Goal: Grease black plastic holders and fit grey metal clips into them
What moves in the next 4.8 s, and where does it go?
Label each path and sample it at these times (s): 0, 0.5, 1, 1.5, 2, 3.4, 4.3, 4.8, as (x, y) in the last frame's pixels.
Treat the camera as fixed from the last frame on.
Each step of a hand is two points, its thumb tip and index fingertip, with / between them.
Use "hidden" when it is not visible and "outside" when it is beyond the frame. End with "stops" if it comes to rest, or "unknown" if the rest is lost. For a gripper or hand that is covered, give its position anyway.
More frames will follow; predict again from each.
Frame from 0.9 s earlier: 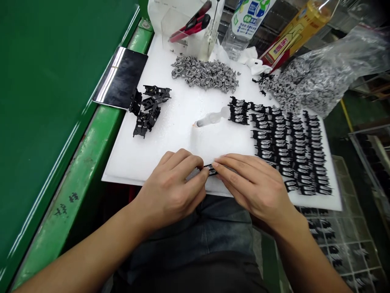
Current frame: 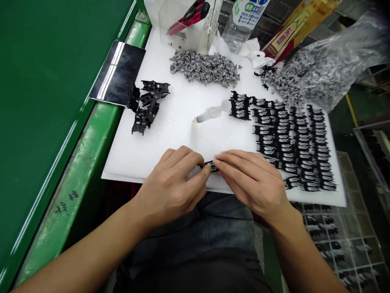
black plastic holder: (210, 165) (217, 165) (216, 164) (241, 125) stops
black holder with grey clips: (292, 182) (292, 182) (292, 182) (292, 182) (283, 179) (267, 171) stops
black holder with grey clips: (311, 186) (311, 186) (311, 186) hidden hidden (288, 176) (288, 176) hidden
left hand: (203, 178)/(211, 169) (200, 173)/(209, 169) (202, 176)/(214, 162) (201, 174)/(214, 162) (201, 173)/(212, 164) (204, 171)/(217, 163) (206, 173)/(218, 163) (206, 172)/(221, 166)
right hand: (225, 173)/(213, 164) (225, 173)/(225, 160) (227, 171)/(229, 161) (255, 131)/(255, 120) (287, 195)/(287, 181) (299, 186)/(304, 173) (318, 189)/(320, 177) (280, 180)/(279, 171)

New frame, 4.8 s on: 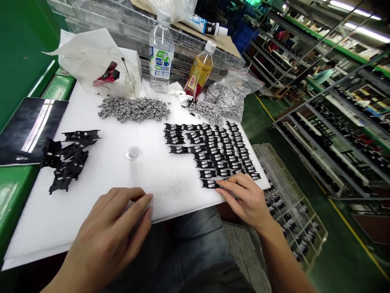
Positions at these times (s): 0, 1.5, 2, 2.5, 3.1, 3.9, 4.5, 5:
clear grease syringe with orange tip: (133, 153) (133, 153) (180, 203) (202, 185) (178, 192) (178, 195) stops
black plastic holder: (62, 180) (138, 201) (147, 205) (154, 207) stops
left hand: (147, 211)/(157, 201) (143, 225)/(129, 221) (144, 220)/(143, 197) (153, 223)/(146, 198) stops
right hand: (220, 189)/(215, 182) (140, 181)/(137, 156) (194, 222)/(190, 196) (206, 179)/(203, 185) (177, 169)/(189, 197) (175, 172)/(189, 200) (179, 173)/(190, 202) (182, 176)/(191, 203)

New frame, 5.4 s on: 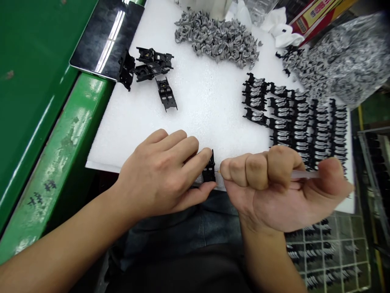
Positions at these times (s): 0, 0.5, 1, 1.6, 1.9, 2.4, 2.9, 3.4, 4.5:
right hand: (334, 141)/(285, 189) (341, 148)/(286, 193) (337, 157)/(282, 196) (354, 171)/(286, 197) (352, 173)/(286, 197) (345, 164)/(282, 201) (339, 138)/(280, 190) (331, 142)/(280, 193) (343, 152)/(281, 195)

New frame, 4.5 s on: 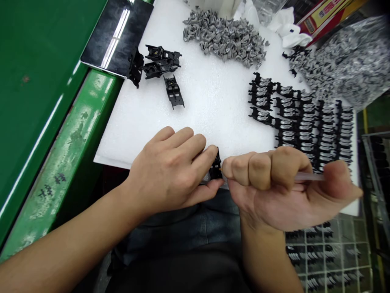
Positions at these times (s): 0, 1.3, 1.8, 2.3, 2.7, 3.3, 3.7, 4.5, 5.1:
clear grease syringe with orange tip: (278, 173) (282, 177) (280, 179) (282, 180) (278, 70) (211, 87) stops
small grey metal clip: hidden hidden hidden hidden hidden hidden hidden (236, 149) (229, 162)
left hand: (221, 177)/(209, 155) (222, 178)/(207, 155) (223, 178)/(208, 156) (222, 177)/(208, 156) (216, 173)/(213, 148) (213, 176)/(208, 155) (212, 176)/(208, 156) (215, 178)/(210, 151) (219, 179)/(210, 153)
right hand: (356, 147)/(289, 192) (360, 172)/(291, 196) (346, 172)/(287, 197) (344, 171)/(287, 197) unknown

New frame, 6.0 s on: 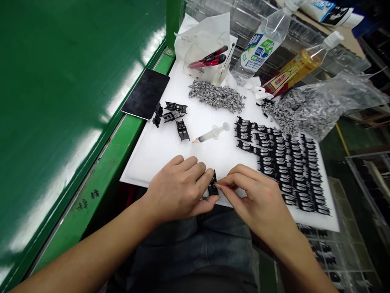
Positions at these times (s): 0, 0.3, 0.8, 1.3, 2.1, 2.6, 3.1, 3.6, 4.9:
black plastic holder: (213, 184) (213, 182) (216, 180) (215, 181) (213, 183) (213, 184) (213, 184) (218, 178) (214, 177)
small grey metal clip: hidden hidden hidden (268, 114) (227, 167) (212, 183) (212, 185) hidden hidden
left hand: (218, 195)/(210, 175) (216, 191)/(214, 170) (216, 188)/(216, 169) (216, 189)/(214, 169) (218, 195)/(212, 173) (219, 196)/(210, 175) (218, 196)/(214, 174) (211, 188)/(212, 182) (209, 187)/(215, 184)
right hand: (222, 185)/(220, 192) (274, 139)/(272, 146) (276, 118)/(268, 119) (272, 116)/(267, 117) (232, 164)/(231, 167) (219, 185)/(215, 185) (226, 182)/(227, 185) (224, 185)/(217, 172) (230, 188)/(219, 184)

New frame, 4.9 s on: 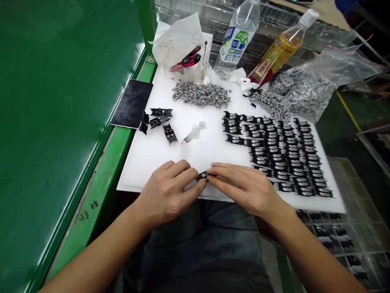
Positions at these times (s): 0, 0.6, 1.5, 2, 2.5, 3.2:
clear grease syringe with orange tip: (194, 133) (194, 133) (194, 133) (264, 186) (283, 192) (247, 174)
black plastic holder: (203, 175) (209, 174) (227, 157) (235, 149) stops
black plastic holder: (170, 133) (170, 133) (168, 135) (183, 156) (192, 170) (204, 183)
left hand: (199, 185)/(205, 182) (199, 182)/(202, 180) (181, 164)/(175, 143) (179, 164)/(182, 144) (194, 182)/(191, 158) (203, 192)/(202, 171)
right hand: (220, 184)/(207, 182) (218, 179)/(208, 170) (200, 144)/(206, 117) (257, 192)/(256, 186) (267, 194)/(265, 190) (271, 151)/(251, 182)

